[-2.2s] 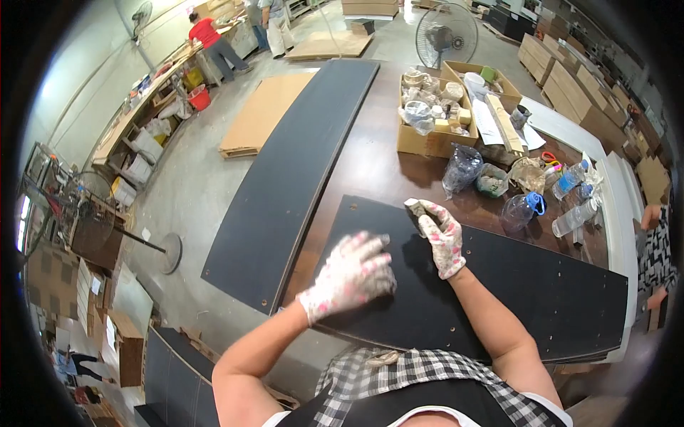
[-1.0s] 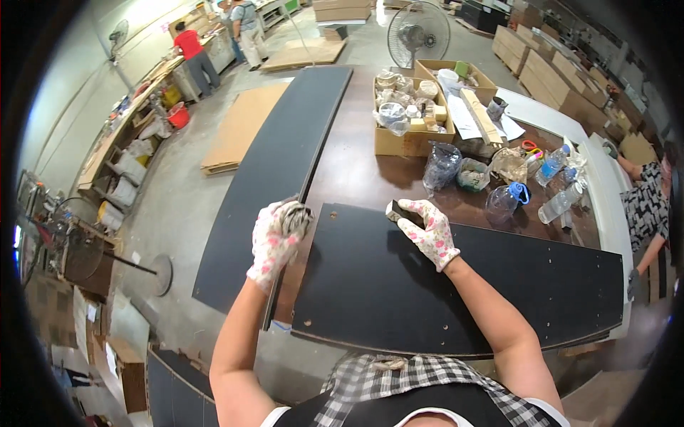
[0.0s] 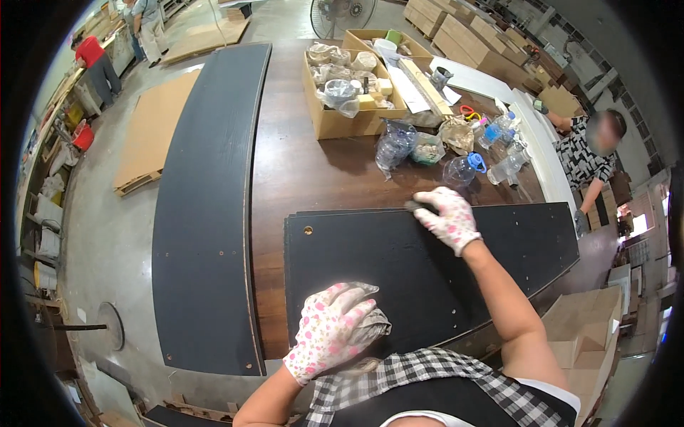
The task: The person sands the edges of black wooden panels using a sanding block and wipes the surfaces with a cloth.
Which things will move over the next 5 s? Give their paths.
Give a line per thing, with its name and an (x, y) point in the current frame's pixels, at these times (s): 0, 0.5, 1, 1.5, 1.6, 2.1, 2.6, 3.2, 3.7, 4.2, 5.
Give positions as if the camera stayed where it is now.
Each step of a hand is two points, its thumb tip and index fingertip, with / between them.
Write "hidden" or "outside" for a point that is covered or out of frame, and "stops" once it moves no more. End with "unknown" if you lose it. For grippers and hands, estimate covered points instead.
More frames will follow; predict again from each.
grey wiping cloth: (369, 322) (352, 329) (321, 226) (269, 62) (235, 19) (260, 184) (286, 266) (362, 302) (358, 297) (410, 287) (519, 250)
dark sanding block: (418, 206) (440, 204) hidden hidden hidden hidden (373, 201) (403, 207) (436, 207) (477, 200) (540, 198)
left hand: (370, 333)/(373, 302) (364, 338)/(365, 314) (376, 322)/(287, 108) (403, 231)/(311, 45) (444, 251)/(365, 58) (376, 189)/(320, 61) (281, 262)/(272, 234) (368, 298)/(366, 290) (365, 284)/(358, 283) (417, 274)/(409, 274) (519, 242)/(517, 241)
right hand: (415, 211)/(418, 196) (436, 208)/(441, 197) (439, 220)/(441, 205) (427, 215)/(429, 202) (440, 213)/(443, 203) (357, 223)/(349, 201) (366, 212)/(365, 197) (402, 214)/(404, 200) (436, 215)/(437, 203) (479, 205)/(478, 197) (542, 200)/(541, 197)

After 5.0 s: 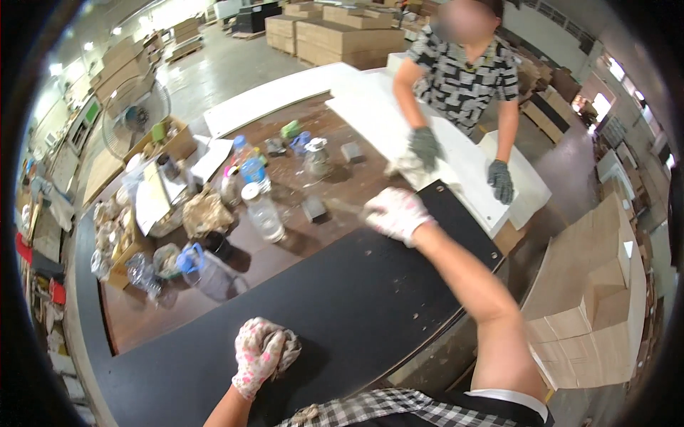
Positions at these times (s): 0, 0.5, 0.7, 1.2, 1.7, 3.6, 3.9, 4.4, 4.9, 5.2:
grey wiping cloth: (283, 348) (280, 354) (281, 352) (277, 354) (281, 351) (199, 392) (232, 362) (276, 302) (481, 241) (450, 254)
dark sanding block: (366, 213) (445, 169) (413, 192) (391, 200) (423, 182) (301, 249) (407, 190) (459, 186) (523, 263) (505, 247)
left hand: (281, 337)/(280, 335) (276, 346)/(275, 342) (279, 345)/(277, 339) (275, 347)/(274, 341) (279, 348)/(278, 339) (187, 380)/(190, 383) (219, 347)/(221, 350) (285, 305)/(268, 279) (486, 249)/(485, 239) (445, 270)/(456, 243)
right hand: (366, 217)/(371, 208) (444, 172)/(445, 165) (408, 193)/(414, 191) (391, 205)/(389, 199) (424, 187)/(419, 179) (310, 254)/(298, 246) (412, 194)/(404, 187) (463, 194)/(462, 181) (523, 272)/(527, 259) (507, 258)/(509, 243)

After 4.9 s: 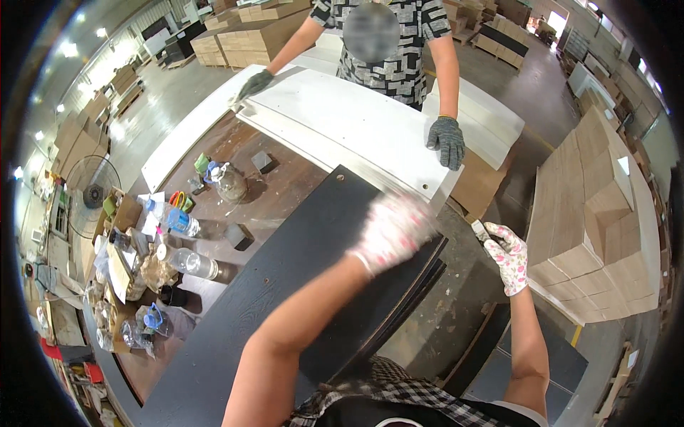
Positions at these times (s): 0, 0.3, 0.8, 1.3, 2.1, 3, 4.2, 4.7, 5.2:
grey wiping cloth: (417, 221) (348, 263) (277, 312) (349, 247) (350, 373) (289, 415) outside outside outside
dark sanding block: (483, 233) (451, 220) (350, 162) (472, 251) (428, 268) (378, 318) (283, 414) outside outside
left hand: (425, 230)/(423, 217) (349, 281)/(352, 249) (278, 322)/(257, 295) (346, 258)/(341, 228) (349, 376)/(352, 354) (288, 422)/(282, 394) outside outside outside
right hand: (485, 244)/(487, 227) (457, 232)/(455, 214) (357, 172)/(352, 159) (474, 261)/(473, 245) (428, 281)/(434, 265) (380, 332)/(382, 318) (295, 423)/(289, 415) outside outside

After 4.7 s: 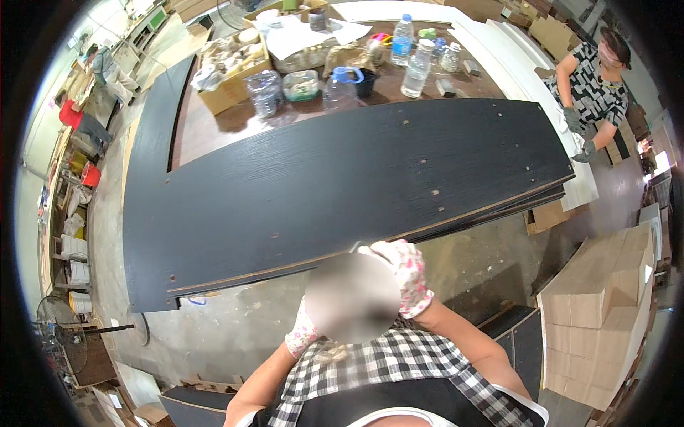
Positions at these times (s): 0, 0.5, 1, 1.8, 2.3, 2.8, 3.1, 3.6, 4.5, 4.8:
grey wiping cloth: (313, 315) (249, 330) (253, 324) (277, 325) (354, 310) (450, 242) (440, 250) (441, 249) (381, 302) (305, 326)
dark sanding block: (362, 249) (184, 289) (197, 298) (395, 259) (463, 226) (549, 191) (578, 180) (559, 178) (427, 224) (294, 255)
left hand: (341, 306)/(341, 293) (256, 328)/(258, 317) (254, 326)/(257, 312) (272, 323)/(279, 311) (350, 308)/(353, 283) (439, 244)/(449, 218) (428, 254)/(440, 227) (430, 257)/(445, 228) (379, 308)/(375, 281) (303, 328)/(295, 307)
right hand: (359, 274)/(361, 254) (192, 304)/(184, 290) (205, 304)/(196, 292) (375, 263)/(385, 261) (444, 237)/(452, 227) (548, 194)/(554, 187) (574, 181)/(577, 174) (560, 187)/(559, 175) (434, 231)/(425, 221) (305, 262)/(289, 253)

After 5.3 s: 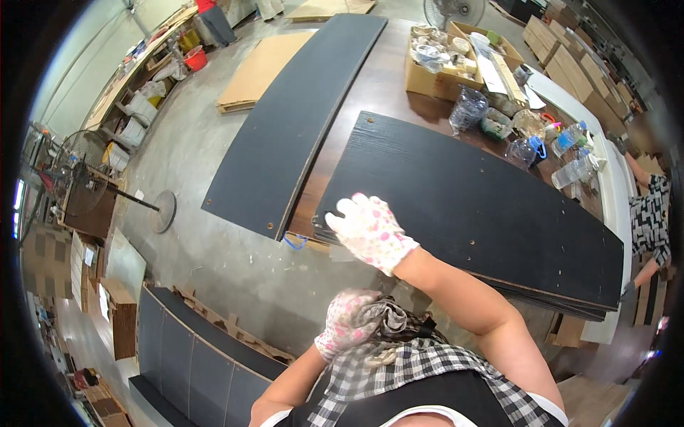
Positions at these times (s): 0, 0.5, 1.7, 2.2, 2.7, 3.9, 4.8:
grey wiping cloth: (385, 317) (499, 303) (609, 264) (594, 293) (508, 273) (399, 264) (454, 260)
dark sanding block: (329, 223) (546, 282) (583, 356) (590, 350) (607, 283) (546, 174) (331, 174)
left hand: (378, 319)/(380, 294) (500, 298)/(503, 277) (607, 265)/(613, 251) (589, 296)/(598, 288) (512, 271)/(512, 261) (403, 262)/(404, 255) (452, 276)/(450, 247)
right hand: (345, 231)/(341, 224) (547, 292)/(546, 285) (579, 357)/(587, 353) (585, 352)/(592, 349) (602, 291)/(611, 280) (544, 179)/(547, 162) (338, 177)/(330, 165)

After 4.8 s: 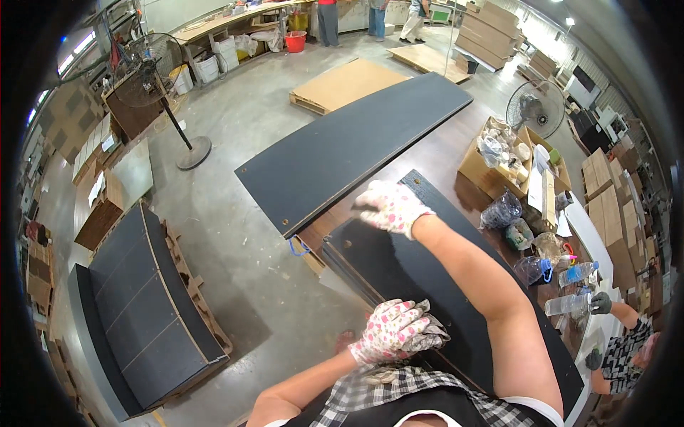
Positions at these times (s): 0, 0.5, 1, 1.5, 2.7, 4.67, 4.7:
grey wiping cloth: (425, 331) (423, 330) (455, 307) (453, 357) (460, 362) (600, 273) (596, 265)
dark sanding block: (361, 206) (444, 174) (539, 282) (529, 273) (548, 277) (630, 341) (629, 334)
black curved wooden panel: (454, 299) (454, 299) (454, 299) (454, 299) (459, 286) (503, 305) (502, 301)
left hand: (416, 344)/(428, 318) (417, 339)/(423, 318) (441, 314)/(460, 289) (440, 369)/(459, 347) (445, 365)/(463, 361) (590, 286)/(600, 262) (588, 278)/(598, 253)
right hand: (366, 212)/(365, 198) (445, 181)/(447, 170) (534, 283)/(547, 272) (524, 276)/(533, 265) (547, 273)/(547, 263) (627, 345)/(641, 329) (628, 337)/(641, 324)

